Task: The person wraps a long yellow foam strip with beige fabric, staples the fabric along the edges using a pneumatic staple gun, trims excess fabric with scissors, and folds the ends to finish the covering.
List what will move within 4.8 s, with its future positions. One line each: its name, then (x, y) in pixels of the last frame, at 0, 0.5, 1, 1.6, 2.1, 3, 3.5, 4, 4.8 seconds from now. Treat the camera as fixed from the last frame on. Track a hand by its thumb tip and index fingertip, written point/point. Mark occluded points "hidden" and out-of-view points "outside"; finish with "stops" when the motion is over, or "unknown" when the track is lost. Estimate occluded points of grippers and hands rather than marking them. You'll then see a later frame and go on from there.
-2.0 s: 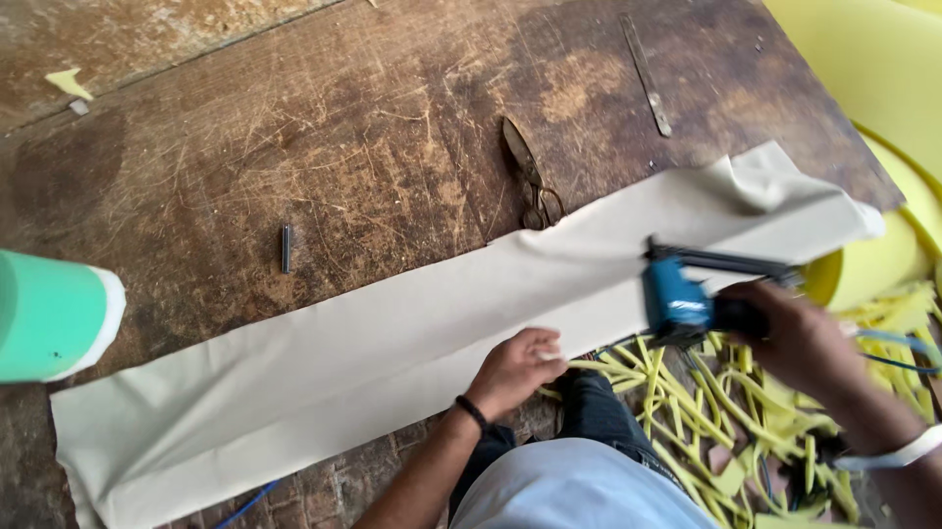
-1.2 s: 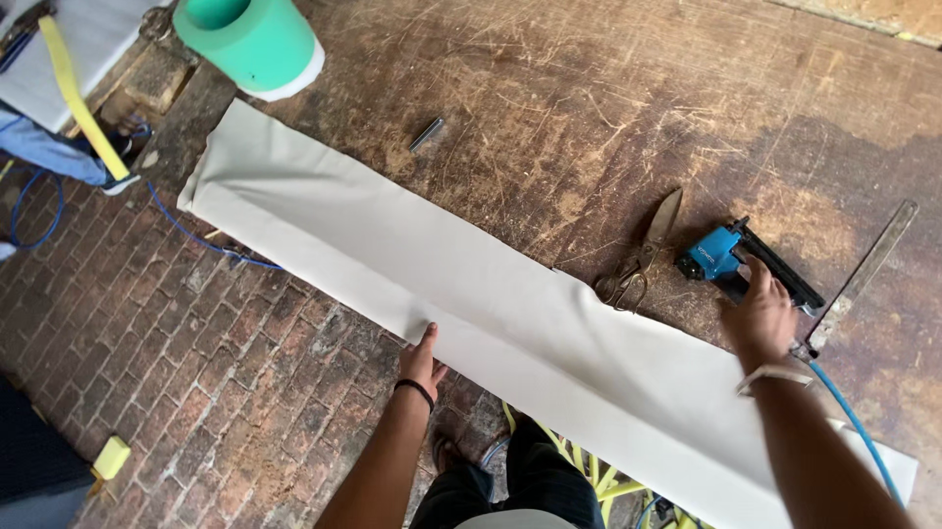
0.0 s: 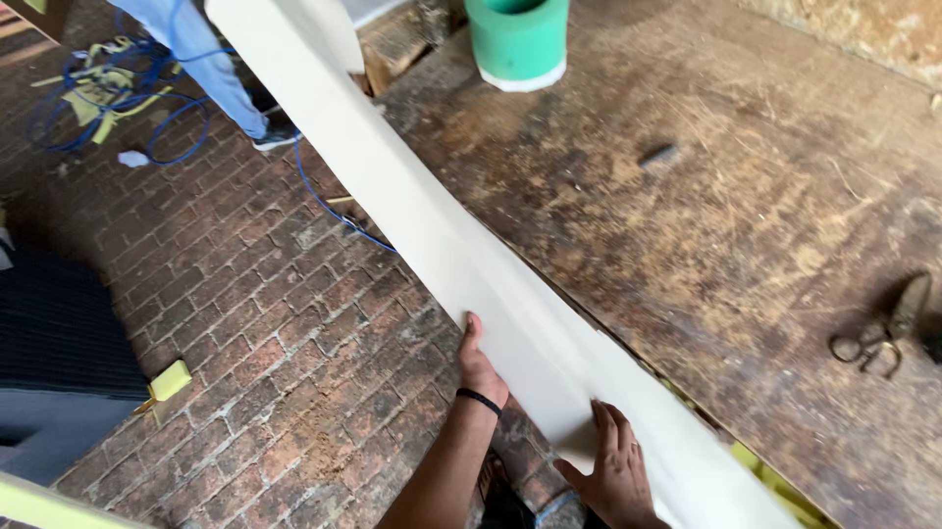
long foam strip covered in beige fabric: (515, 316) (464, 224) (635, 174) (538, 220) (461, 253) (469, 281) (431, 242) (475, 239) (482, 199)
left hand: (470, 314)/(489, 311) (486, 337)/(513, 312) (527, 268)/(551, 239) (420, 155)/(504, 141) (396, 143)/(416, 50) (470, 280)/(458, 116) (376, 222)/(372, 192) (414, 282)/(464, 226) (338, 347)/(332, 308)
right hand: (560, 455)/(596, 390) (418, 232)/(475, 141) (542, 273)/(600, 239) (475, 372)/(494, 325) (638, 230)/(636, 257) (428, 209)/(448, 90) (381, 192)/(386, 112) (500, 169)/(490, 108) (540, 106)/(544, 94)

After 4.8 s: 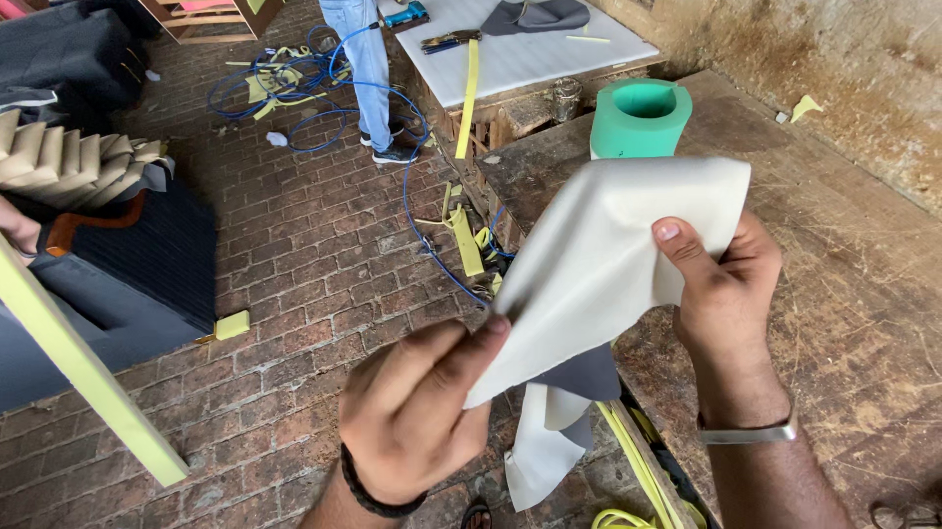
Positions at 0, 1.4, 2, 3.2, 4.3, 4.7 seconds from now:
long foam strip covered in beige fabric: (596, 279) (490, 313) (487, 334) (534, 323) (675, 362) (735, 383)
left hand: (469, 355)/(483, 326) (494, 218)/(487, 193) (504, 273)/(494, 204) (557, 270)/(565, 211) (681, 270)/(689, 247) (735, 279)/(760, 245)
right hand: (668, 226)/(673, 218) (491, 286)/(516, 292) (500, 296)/(526, 296) (582, 258)/(577, 257) outside outside

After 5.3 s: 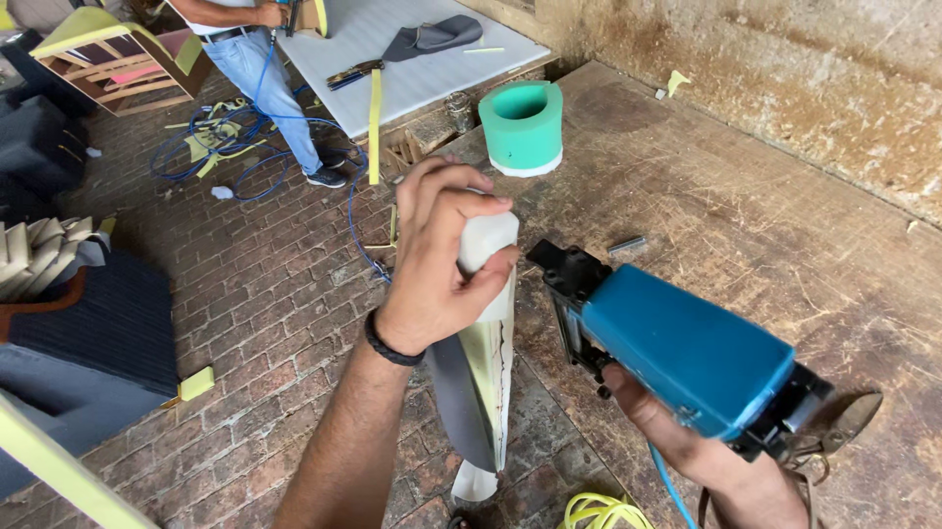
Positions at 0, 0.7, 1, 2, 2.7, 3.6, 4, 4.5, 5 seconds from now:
long foam strip covered in beige fabric: (483, 345) (451, 346) (446, 346) (450, 339) (442, 279) (501, 249) (556, 250) (551, 269) (545, 259)
blue pneumatic staple gun: (677, 353) (620, 322) (608, 325) (649, 356) (589, 378) stops
left hand: (503, 255)/(501, 204) (486, 252)/(480, 190) (484, 257)/(477, 189) (506, 275)/(475, 190) (456, 228)/(466, 173) (425, 220)/(475, 201) (480, 289)/(528, 244) (518, 278)/(543, 250) (534, 285)/(558, 267)
right hand: (619, 386)/(630, 350) (567, 352)/(576, 320) (557, 355)/(571, 323) (626, 370)/(641, 363) (581, 299)/(600, 242) (604, 208)/(631, 195) (601, 200)/(652, 173) (544, 257)/(590, 224) (546, 231)/(560, 206)

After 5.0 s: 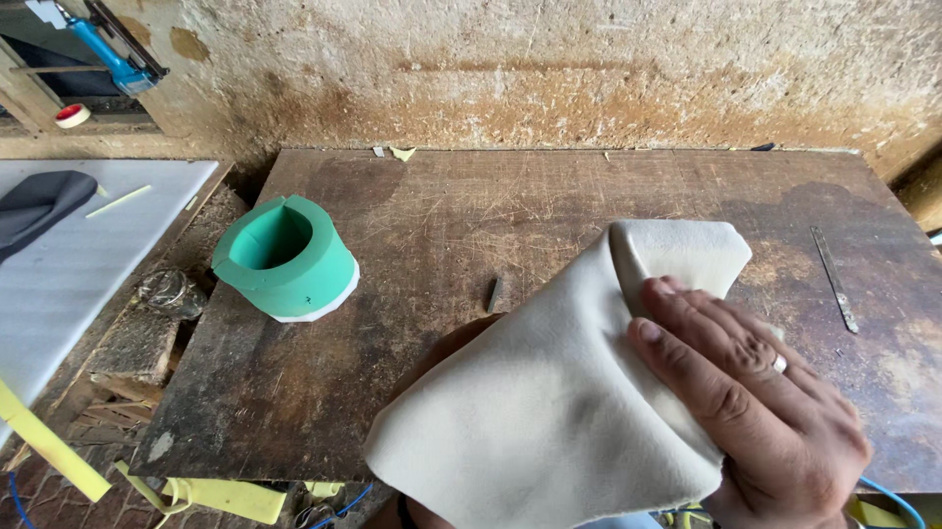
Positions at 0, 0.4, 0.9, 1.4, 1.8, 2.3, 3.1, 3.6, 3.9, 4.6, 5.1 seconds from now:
long foam strip covered in beige fabric: (589, 375) (597, 363) (620, 369) (622, 379) (640, 369) (644, 366) (559, 358) (595, 373) (552, 363) (490, 327) (518, 326)
large metal scissors: (730, 327) (730, 327) (730, 327) (730, 327) (730, 327) (730, 327) (730, 327) (733, 337) (694, 317) (675, 324) (670, 336)
left hand: (541, 401)/(544, 364) (513, 399)/(518, 371) (505, 395)/(515, 377) (491, 415)/(501, 405) (632, 522)/(648, 500) (771, 494)/(795, 488) (522, 487)/(525, 419) (605, 434)/(634, 410) (616, 414)/(606, 396) (594, 347)/(579, 358) (628, 354)/(607, 339)
right hand: (679, 359)/(648, 322) (653, 386)/(633, 355) (660, 365)/(643, 322) (678, 486)/(663, 374) (676, 405)/(668, 363) (676, 393)/(678, 354) (611, 415)/(597, 390) (716, 382)/(723, 363) (688, 353)/(700, 331) (714, 378)/(703, 390) (765, 377)/(716, 356)

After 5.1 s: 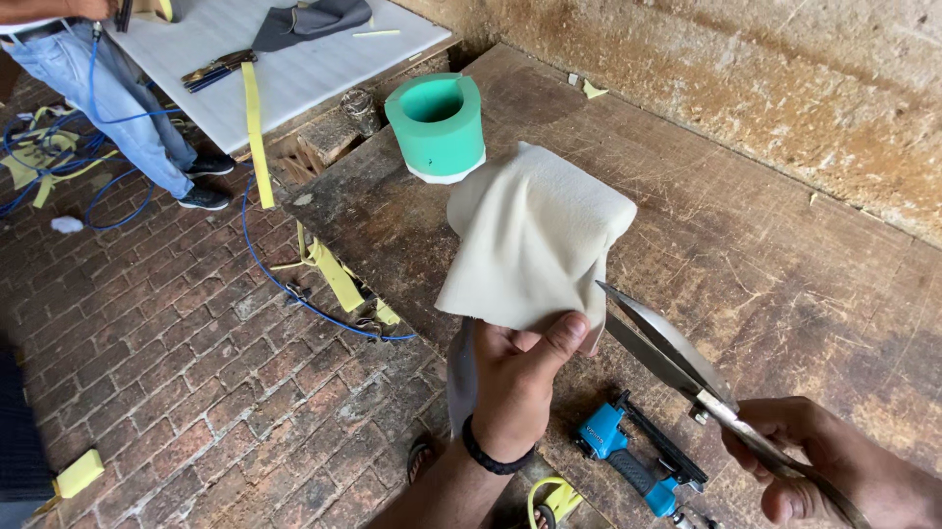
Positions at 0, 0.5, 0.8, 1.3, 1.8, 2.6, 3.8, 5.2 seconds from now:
long foam strip covered in beige fabric: (533, 257) (558, 272) (572, 275) (588, 290) (566, 305) (541, 275) (573, 275) (512, 250)
large metal scissors: (706, 397) (688, 374) (708, 355) (724, 299) (666, 316) (641, 283) (541, 404) hidden
left hand: (574, 318)/(573, 300) (598, 341)/(599, 328) (602, 358)/(597, 325) (665, 398)/(665, 370) (656, 425)/(650, 408) (443, 364)/(466, 332) (475, 381)/(487, 367) (470, 266)/(488, 232)
right hand: (761, 497)/(744, 454) (734, 486)/(774, 466) (747, 478)/(789, 461) (828, 432)/(839, 387) (760, 420)/(795, 379) (738, 372)/(739, 313) (622, 467)/(645, 453) (551, 269)/(608, 220)

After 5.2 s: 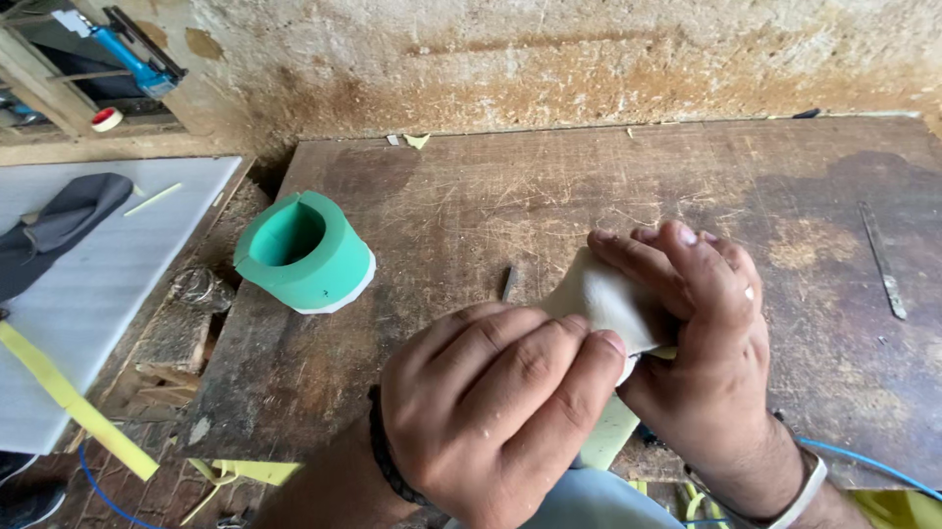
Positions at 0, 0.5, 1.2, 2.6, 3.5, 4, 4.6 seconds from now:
long foam strip covered in beige fabric: (618, 331) (627, 312) (606, 352) (620, 419) (626, 415) (630, 377) (578, 341)
blue pneumatic staple gun: (691, 429) (691, 429) (691, 429) (780, 520) (803, 515) (716, 405) (673, 423)
left hand: (617, 380)/(613, 334) (615, 385)/(610, 363) (617, 336)/(612, 263) (659, 367)/(647, 277) (664, 372)/(657, 280) (653, 344)/(637, 255) (452, 400)/(445, 351)
right hand: (596, 314)/(675, 245) (635, 342)/(623, 337) (678, 376)/(678, 362) outside outside/(778, 523) (711, 438)/(726, 414) (699, 334)/(713, 320)

